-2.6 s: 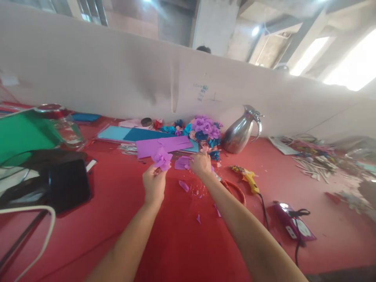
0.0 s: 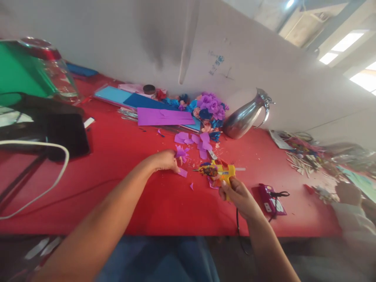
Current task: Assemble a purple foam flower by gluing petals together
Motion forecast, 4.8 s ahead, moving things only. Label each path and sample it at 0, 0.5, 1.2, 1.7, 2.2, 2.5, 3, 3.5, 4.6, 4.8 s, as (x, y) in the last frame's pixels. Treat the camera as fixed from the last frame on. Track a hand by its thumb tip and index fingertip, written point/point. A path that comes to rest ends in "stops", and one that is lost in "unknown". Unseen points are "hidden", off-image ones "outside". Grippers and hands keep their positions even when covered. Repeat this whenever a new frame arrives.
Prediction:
purple foam flower: (181, 154) (183, 155) (185, 157) (185, 157) (182, 146) (184, 151) (192, 144) (189, 138) (186, 151) (186, 151)
yellow hot glue gun: (220, 172) (210, 175) (211, 175) (211, 173) (239, 154) (239, 159) stops
purple foam petal: (182, 172) (179, 172) (178, 172) (177, 173) (182, 160) (194, 155) (212, 137) (236, 128) (241, 127) (239, 127)
left hand: (179, 172)/(181, 167) (181, 174)/(180, 169) (182, 175)/(178, 169) (181, 176)/(178, 169) (188, 166)/(182, 160) (190, 161)/(185, 160) (189, 151)/(192, 152) (188, 147)/(187, 146) (189, 150)/(188, 152) unknown
right hand: (221, 181)/(221, 188) (209, 185)/(207, 184) (209, 185)/(210, 187) (211, 181)/(212, 185) (237, 155)/(239, 159) (197, 163)/(193, 163) (203, 146)/(200, 147) (218, 138)/(215, 139) (209, 140)/(207, 141) (209, 140)/(207, 141)

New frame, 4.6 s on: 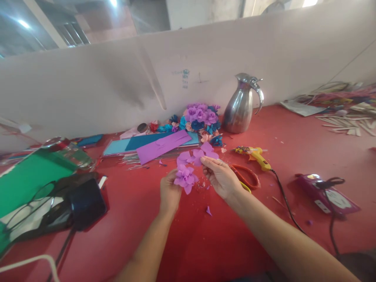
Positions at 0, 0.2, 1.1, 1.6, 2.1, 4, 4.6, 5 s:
purple foam petal: (198, 157) (198, 157) (194, 160) (195, 161) (196, 160) (191, 165) hidden hidden
right hand: (201, 159)/(203, 159) (201, 159)/(202, 159) (197, 164)/(194, 163) (198, 164)/(196, 163) (200, 163)/(197, 161) (194, 169)/(190, 165) (186, 178)/(188, 166) (186, 177)/(190, 166)

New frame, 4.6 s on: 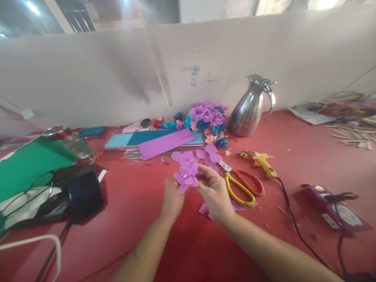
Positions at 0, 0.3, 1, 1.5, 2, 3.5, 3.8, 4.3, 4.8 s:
purple foam flower: (187, 174) (188, 172) (186, 162) (191, 164) (190, 165) (191, 164) (192, 164) (191, 166) (189, 168)
left hand: (195, 179)/(196, 180) (192, 178)/(194, 181) (195, 175)/(195, 174) (195, 176)/(197, 182) (196, 176)/(198, 179) (190, 173)/(195, 171) (193, 175)/(195, 172) (191, 175)/(193, 168) (189, 176)/(192, 175)
right hand: (190, 180)/(193, 167) (191, 179)/(195, 168) (193, 176)/(194, 168) (192, 176)/(193, 172) (194, 176)/(195, 174) (194, 176)/(197, 175) (195, 175)/(198, 175) (194, 177)/(198, 172) (204, 166)/(201, 172)

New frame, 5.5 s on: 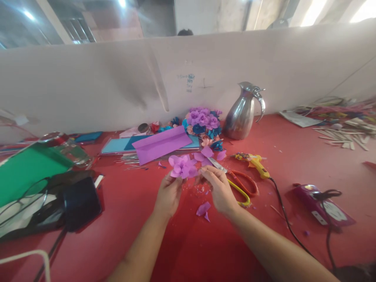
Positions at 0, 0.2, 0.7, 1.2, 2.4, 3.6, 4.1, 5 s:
purple foam flower: (183, 167) (183, 167) (183, 168) (185, 169) (185, 166) (187, 168) (183, 169) (163, 158)
left hand: (185, 174)/(183, 173) (186, 175)/(184, 173) (187, 176)/(185, 175) (189, 178)/(187, 175) (187, 174)/(185, 175) (190, 178)/(190, 175) (188, 176)/(185, 178) (170, 166)/(167, 168)
right hand: (199, 170)/(197, 181) (196, 173)/(196, 181) (195, 174)/(196, 182) (198, 170)/(198, 179) (193, 177)/(192, 178) (190, 179)/(192, 180) (198, 175)/(196, 182) (214, 166)/(211, 166)

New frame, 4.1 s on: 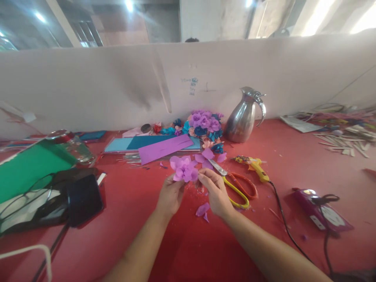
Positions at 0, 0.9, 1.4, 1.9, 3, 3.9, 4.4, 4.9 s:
purple foam flower: (185, 169) (166, 158) (161, 156) (162, 171) (170, 173) (174, 174) (163, 172) (160, 180)
purple foam petal: (207, 164) (210, 171) (200, 173) (189, 174) (192, 180) (176, 216) (157, 246) (157, 246)
left hand: (190, 176)/(187, 178) (173, 166)/(169, 167) (170, 166)/(167, 165) (179, 173)/(174, 170) (183, 174)/(181, 173) (189, 176)/(189, 178) (174, 174)/(175, 173) (174, 183)/(173, 182)
right hand: (199, 175)/(197, 182) (215, 168)/(212, 168) (201, 172)/(198, 169) (198, 172)/(198, 174) (205, 172)/(200, 172) (193, 181)/(191, 183) unknown

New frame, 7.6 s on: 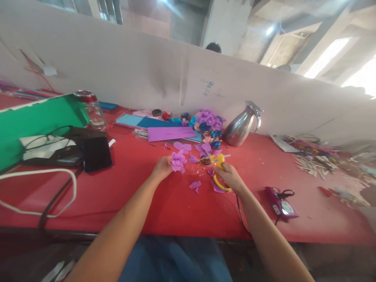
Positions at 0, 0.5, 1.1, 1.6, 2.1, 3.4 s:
purple foam flower: (178, 161) (171, 159) (179, 162) (178, 149) (172, 152) (173, 153)
yellow hot glue gun: (215, 161) (242, 164) (249, 168) stops
purple foam petal: (193, 159) (184, 165) (188, 169) (201, 149) (192, 147) (192, 148)
left hand: (179, 165)/(181, 165) (181, 163)/(178, 160) (183, 167)/(184, 167) (177, 155)/(179, 158) (179, 157)/(180, 159) (177, 157)/(179, 156)
right hand: (212, 166)/(216, 173) (240, 162)/(241, 163) (191, 166)/(186, 167) (202, 149)/(203, 150) (199, 148)/(199, 150) (196, 149)/(195, 152)

